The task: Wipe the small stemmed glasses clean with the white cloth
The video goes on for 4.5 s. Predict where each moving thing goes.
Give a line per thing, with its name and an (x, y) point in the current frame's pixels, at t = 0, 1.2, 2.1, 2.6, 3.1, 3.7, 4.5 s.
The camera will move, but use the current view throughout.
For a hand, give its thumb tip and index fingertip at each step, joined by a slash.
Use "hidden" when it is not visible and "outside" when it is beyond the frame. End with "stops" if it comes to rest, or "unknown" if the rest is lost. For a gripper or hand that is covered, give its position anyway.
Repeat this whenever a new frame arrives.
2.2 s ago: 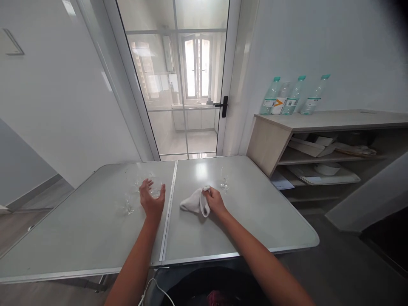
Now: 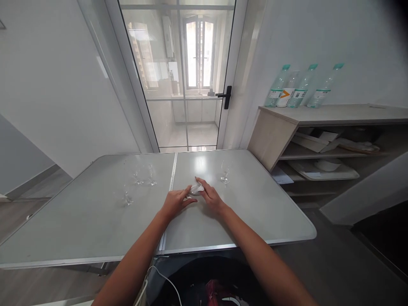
white cloth: hidden (197, 189) (200, 187) (202, 187) (203, 185) (208, 181) (198, 182)
left hand: (194, 199)/(192, 187) (194, 199)/(192, 186) (194, 199)/(191, 185) (195, 198)/(192, 184) (192, 193)/(189, 192) (193, 194)/(189, 192) (195, 197)/(190, 201)

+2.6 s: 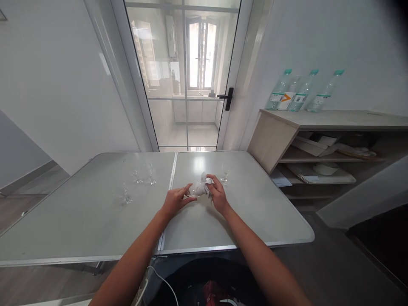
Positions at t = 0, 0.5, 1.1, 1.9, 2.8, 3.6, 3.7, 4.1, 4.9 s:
white cloth: (203, 187) (203, 185) (208, 181) (199, 182) (205, 192) (207, 195) (207, 193) (195, 181) (204, 198)
left hand: (195, 198)/(193, 184) (193, 193)/(189, 192) (193, 194)/(190, 192) (195, 197)/(190, 201) (192, 199)/(194, 203) (194, 197)/(193, 202) (190, 190)/(192, 198) (192, 192)/(186, 198) (188, 188)/(185, 194)
right hand: (206, 182)/(204, 178) (206, 183)/(204, 177) (222, 175)/(219, 176) (212, 179)/(212, 187) (207, 182)/(198, 181) (206, 180)/(196, 185) (208, 179)/(197, 181) (197, 194)/(189, 187) (205, 180)/(198, 183)

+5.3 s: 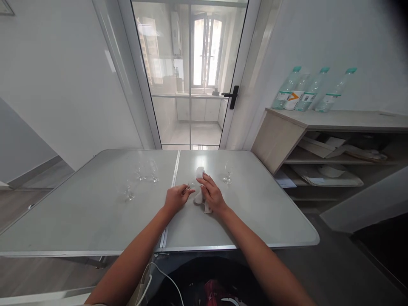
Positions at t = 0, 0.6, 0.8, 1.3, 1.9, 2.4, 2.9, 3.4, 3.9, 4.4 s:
white cloth: (202, 192) (207, 197) (206, 197) (206, 216) (215, 213) (218, 208) (211, 211) (210, 210) (197, 201) (199, 188)
small clear stemmed glass: (194, 187) (199, 191) (197, 179) (197, 180) (215, 173) stops
small clear stemmed glass: (154, 172) (154, 172) (154, 172) (154, 172) (154, 172) (154, 172) (154, 172) (153, 171) (153, 171) (192, 187)
left hand: (194, 190)/(186, 195) (199, 198)/(195, 197) (191, 185)/(189, 190) (195, 189)/(195, 188) (189, 183)/(189, 183) (188, 181)/(188, 184) (164, 176)/(164, 175) (161, 176)/(149, 175) (157, 174)/(152, 173) (189, 191)/(189, 181)
right hand: (201, 187)/(196, 180) (209, 179)/(203, 185) (212, 179)/(207, 180) (196, 200)/(191, 198) (210, 191)/(211, 182) (213, 187)/(213, 179) (204, 190)/(205, 196) (204, 200)/(199, 195) (204, 182)/(204, 185) (208, 184)/(211, 186)

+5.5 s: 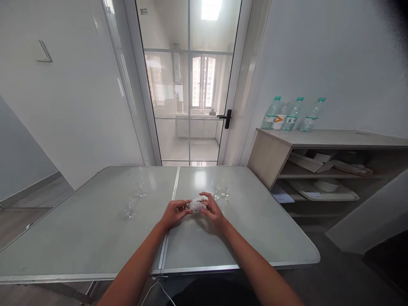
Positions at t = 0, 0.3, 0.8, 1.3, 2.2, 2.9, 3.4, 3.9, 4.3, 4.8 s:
white cloth: (198, 205) (197, 206) (201, 207) (197, 205) (199, 206) (199, 205) (200, 204) (204, 202) (196, 207) (200, 194)
small clear stemmed glass: (194, 207) (194, 206) (197, 208) (194, 206) (195, 207) (195, 206) (196, 205) (197, 205) (193, 209) (193, 197)
left hand: (192, 211)/(192, 202) (190, 210)/(191, 200) (191, 211)/(192, 202) (190, 210)/(190, 202) (191, 211)/(190, 205) (192, 211)/(190, 206) (192, 209)/(189, 207) (193, 210)/(190, 205) (194, 214)/(191, 211) (189, 201)/(188, 202)
right hand: (201, 209)/(198, 199) (203, 208)/(200, 202) (206, 206)/(207, 198) (204, 210)/(203, 201) (204, 209)/(204, 191) (205, 209)/(203, 194) (207, 207)/(205, 196) (212, 203)/(209, 194) (199, 211)/(195, 206) (200, 204)/(195, 193)

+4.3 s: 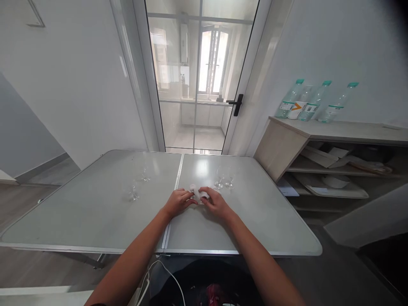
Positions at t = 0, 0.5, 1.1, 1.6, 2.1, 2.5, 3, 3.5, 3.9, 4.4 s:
white cloth: (200, 195) (204, 182) (207, 203) (204, 181) (197, 188) (199, 190) (196, 192) (197, 194) (203, 191) (204, 194)
small clear stemmed glass: (196, 196) (197, 185) (202, 196) (200, 189) (191, 188) (192, 189) (189, 188) (189, 189) (189, 190) (190, 194)
left hand: (197, 201)/(194, 198) (192, 188)/(192, 189) (198, 197)/(196, 194) (199, 194)/(198, 198) (195, 190)/(193, 185) (197, 193)/(193, 185) (193, 190)/(190, 183) (194, 192)/(190, 183) (196, 196)/(191, 182) (198, 203)/(193, 186)
right hand: (202, 198)/(198, 193) (204, 192)/(199, 181) (207, 186)/(204, 193) (202, 190)/(199, 187) (196, 198)/(194, 197) (201, 192)/(197, 188) (198, 202)/(196, 195) (196, 199)/(196, 198) (205, 187)/(203, 185) (202, 190)/(201, 189)

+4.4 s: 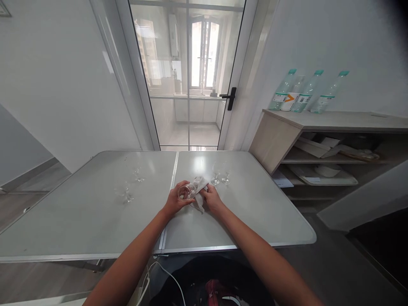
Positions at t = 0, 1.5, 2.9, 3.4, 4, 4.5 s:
white cloth: (200, 191) (207, 186) (214, 196) (214, 194) (193, 195) hidden
small clear stemmed glass: (186, 192) (184, 186) (201, 170) (206, 168) stops
left hand: (194, 200)/(189, 184) (189, 187)/(183, 179) (192, 186)/(187, 176) (187, 184)/(187, 186) (124, 208)/(121, 209) (142, 190)/(135, 187)
right hand: (198, 187)/(197, 186) (203, 192)/(203, 194) (201, 199)/(199, 185) (206, 197)/(203, 186) (198, 195)/(193, 182) unknown

